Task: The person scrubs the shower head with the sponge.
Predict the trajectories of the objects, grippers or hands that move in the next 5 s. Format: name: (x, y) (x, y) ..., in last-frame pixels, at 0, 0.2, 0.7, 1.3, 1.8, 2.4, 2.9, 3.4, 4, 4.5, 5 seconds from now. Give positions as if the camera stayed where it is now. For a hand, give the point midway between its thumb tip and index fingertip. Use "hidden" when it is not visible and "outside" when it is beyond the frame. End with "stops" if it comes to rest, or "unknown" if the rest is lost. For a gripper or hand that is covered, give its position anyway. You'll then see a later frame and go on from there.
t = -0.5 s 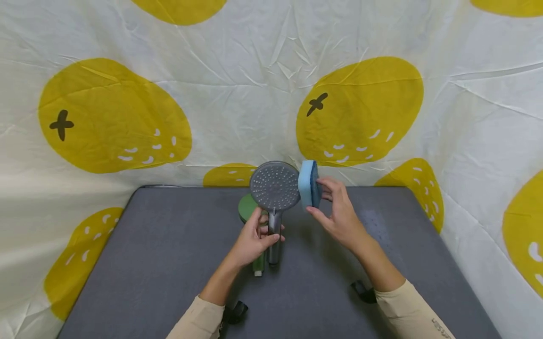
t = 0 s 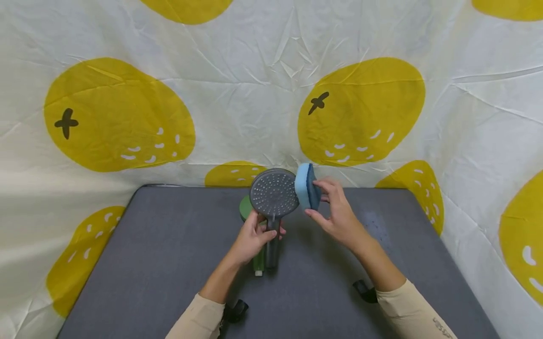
gray shower head: (274, 202) (273, 204) (271, 207) (270, 207) (269, 202) (266, 192) (270, 187) (274, 180) (274, 185) (267, 181) (269, 185)
blue sponge: (308, 186) (307, 190) (300, 199) (304, 202) (307, 200) (315, 193) (300, 202) (292, 202) (292, 215) (297, 241) (286, 218)
left hand: (280, 217) (279, 214) (272, 209) (267, 204) (264, 196) (259, 185) (264, 179) (270, 177) (270, 178) (262, 174) (265, 181)
right hand: (317, 199) (316, 202) (310, 210) (315, 212) (318, 208) (324, 201) (308, 210) (299, 209) (301, 222) (307, 246) (297, 222)

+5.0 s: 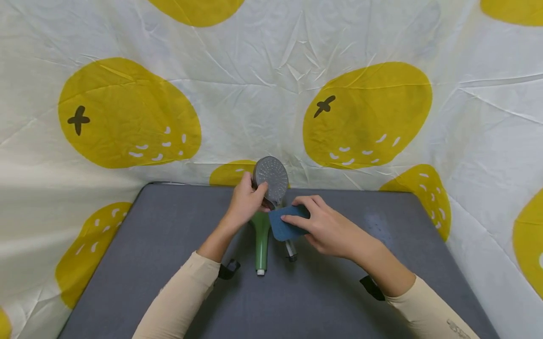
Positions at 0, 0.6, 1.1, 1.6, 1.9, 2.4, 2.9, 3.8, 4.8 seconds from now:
gray shower head: (273, 188) (270, 189) (269, 189) (271, 182) (267, 186) (262, 183) (264, 182) (259, 178) (251, 175)
blue sponge: (289, 222) (287, 227) (288, 244) (281, 207) (281, 223) (280, 247) (279, 216) (279, 213) (274, 215)
left hand: (269, 183) (266, 184) (266, 182) (267, 179) (264, 179) (256, 175) (257, 177) (250, 172) (249, 175)
right hand: (300, 226) (298, 230) (300, 247) (292, 214) (291, 230) (293, 253) (288, 223) (289, 219) (283, 221)

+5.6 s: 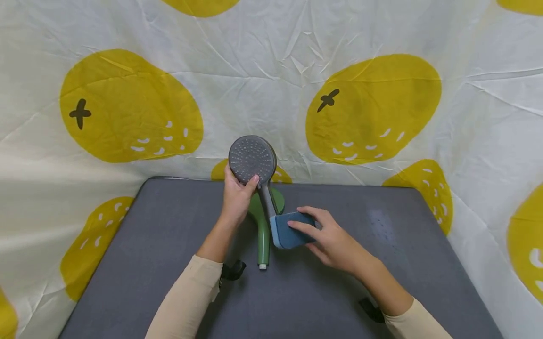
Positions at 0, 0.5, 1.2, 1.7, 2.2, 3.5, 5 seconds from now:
gray shower head: (256, 170) (259, 170) (250, 173) (246, 176) (248, 177) (246, 177) (253, 183)
blue sponge: (292, 230) (293, 219) (294, 233) (297, 228) (292, 233) (285, 233) (280, 246)
left hand: (252, 167) (256, 168) (247, 171) (243, 174) (246, 176) (247, 175) (268, 181)
right hand: (303, 235) (303, 226) (305, 240) (306, 236) (302, 242) (293, 242) (288, 255)

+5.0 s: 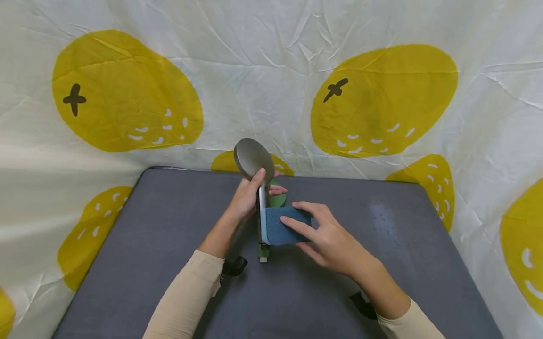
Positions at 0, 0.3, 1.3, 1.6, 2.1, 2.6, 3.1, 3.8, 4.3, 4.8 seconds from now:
gray shower head: (257, 166) (257, 164) (273, 175) (273, 171) (269, 172) (267, 167) (270, 164) (262, 158) (260, 164) (262, 167)
blue sponge: (286, 226) (294, 222) (308, 205) (298, 193) (287, 212) (287, 238) (290, 194) (290, 214) (290, 216) (292, 187)
left hand: (272, 164) (266, 165) (268, 169) (270, 170) (268, 166) (263, 164) (262, 162) (255, 158) (254, 163) (262, 167)
right hand: (295, 235) (302, 229) (318, 213) (307, 201) (299, 219) (300, 240) (300, 201) (302, 217) (299, 221) (300, 194)

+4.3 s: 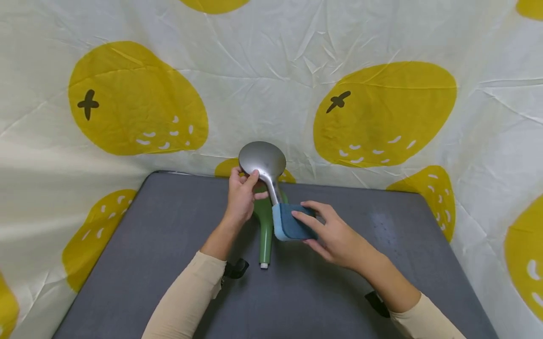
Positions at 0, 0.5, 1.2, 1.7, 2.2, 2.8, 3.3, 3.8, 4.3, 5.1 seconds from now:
gray shower head: (265, 170) (266, 173) (270, 172) (280, 174) (265, 169) (261, 171) (263, 170) (261, 169) (262, 170) (264, 173)
blue sponge: (294, 222) (295, 193) (292, 228) (301, 196) (302, 223) (297, 230) (304, 225) (308, 221) (298, 229) (308, 226)
left hand: (258, 169) (267, 173) (262, 171) (272, 173) (258, 167) stops
right hand: (302, 228) (303, 201) (302, 231) (311, 205) (311, 229) (305, 240) (313, 233) (315, 230) (306, 237) (320, 230)

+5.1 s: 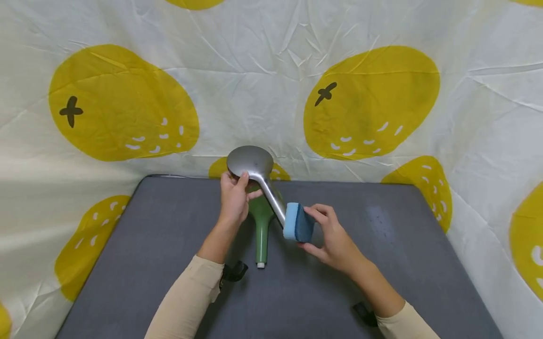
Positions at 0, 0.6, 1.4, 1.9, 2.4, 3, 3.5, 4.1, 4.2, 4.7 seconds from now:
gray shower head: (255, 171) (252, 171) (274, 177) (296, 192) (310, 205) (312, 209) (313, 210) (309, 209) stops
blue sponge: (299, 223) (303, 227) (333, 224) (341, 216) (348, 217) (349, 215) (346, 217) (342, 218) stops
left hand: (247, 170) (246, 171) (267, 177) (289, 191) (306, 201) (311, 207) (308, 205) (302, 204) stops
right hand: (311, 227) (314, 232) (344, 231) (352, 224) (358, 225) (361, 222) (358, 225) (352, 225) stops

